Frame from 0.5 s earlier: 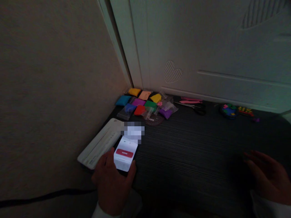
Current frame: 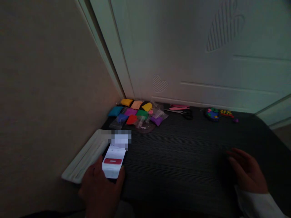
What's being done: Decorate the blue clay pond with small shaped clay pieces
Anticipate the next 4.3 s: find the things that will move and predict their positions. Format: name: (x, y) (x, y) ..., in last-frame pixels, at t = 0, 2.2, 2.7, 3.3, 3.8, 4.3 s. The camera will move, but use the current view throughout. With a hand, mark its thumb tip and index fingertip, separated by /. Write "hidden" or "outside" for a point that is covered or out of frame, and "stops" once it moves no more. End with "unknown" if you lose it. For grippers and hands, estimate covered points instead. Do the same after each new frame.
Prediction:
left hand: (121, 165)/(100, 156) (129, 171)/(118, 156) (105, 195)/(110, 163) (227, 148)/(221, 146) (170, 141)/(169, 142) (168, 140)/(167, 142)
right hand: (228, 158)/(234, 150) (253, 159)/(247, 156) unknown

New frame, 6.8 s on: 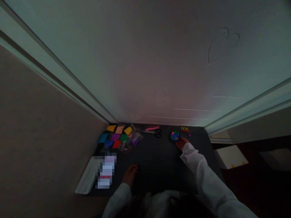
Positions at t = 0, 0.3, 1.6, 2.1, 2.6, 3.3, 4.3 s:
blue clay pond with lily pads: (175, 136) (169, 146) (155, 150) (153, 145) (185, 193) outside (186, 215)
left hand: (136, 165)/(137, 165) (144, 156)/(148, 155) (148, 142)/(157, 138) (145, 134)/(158, 129) (159, 156)/(194, 151) (162, 172)/(202, 172) (164, 169)/(201, 172)
right hand: (181, 136)/(179, 136) (177, 144)/(173, 144) unknown

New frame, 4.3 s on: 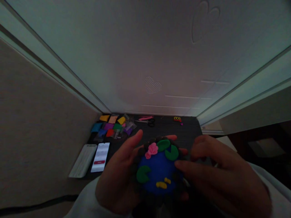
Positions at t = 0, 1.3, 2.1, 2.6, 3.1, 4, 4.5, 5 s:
left hand: (143, 136)/(175, 135) (147, 139)/(171, 137) (145, 138)/(172, 138) (150, 140)/(171, 137) (149, 141)/(173, 140) (151, 141)/(174, 142) stops
right hand: (191, 172)/(177, 166) (189, 170)/(182, 167) (193, 171)/(184, 166) (188, 182)/(171, 176) (200, 179)/(185, 176) (193, 179)/(183, 178) (193, 174)/(183, 179) (191, 177)/(181, 178)

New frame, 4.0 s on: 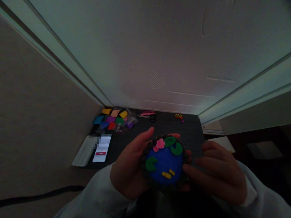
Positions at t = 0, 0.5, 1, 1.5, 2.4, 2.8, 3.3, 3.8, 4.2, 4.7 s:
right hand: (195, 171)/(186, 169) (195, 167)/(185, 171) (193, 170)/(184, 170) (198, 159)/(191, 158) (194, 162)/(185, 159) (191, 151)/(184, 144) (182, 153)/(175, 161) (178, 149)/(176, 163) (179, 150)/(175, 163) (181, 145)/(169, 152)

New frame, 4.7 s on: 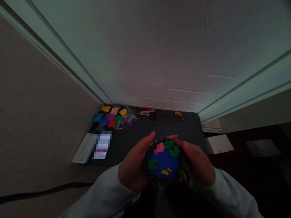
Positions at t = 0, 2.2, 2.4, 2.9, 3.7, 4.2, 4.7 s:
blue clay pond with lily pads: (164, 160) (167, 157) (167, 157) (167, 157) (169, 155) stops
left hand: (157, 135)/(174, 135) (151, 149)/(160, 150) (154, 150)/(163, 152) (155, 151)/(164, 153) (154, 154)/(163, 159) (151, 154)/(162, 152) (155, 159)/(163, 153)
right hand: (181, 143)/(168, 150) (178, 147)/(178, 156) (177, 147)/(176, 157) (177, 148)/(176, 157) (178, 144)/(174, 152) stops

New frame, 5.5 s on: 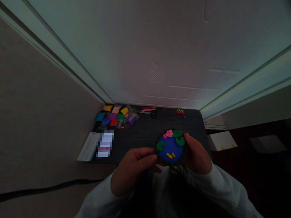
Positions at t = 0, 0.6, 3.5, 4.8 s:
blue clay pond with lily pads: (171, 147) (170, 146) (164, 143) (160, 140)
left hand: (159, 156)/(166, 156) (161, 157)/(167, 153) (171, 162)/(171, 153) (163, 156)/(163, 151)

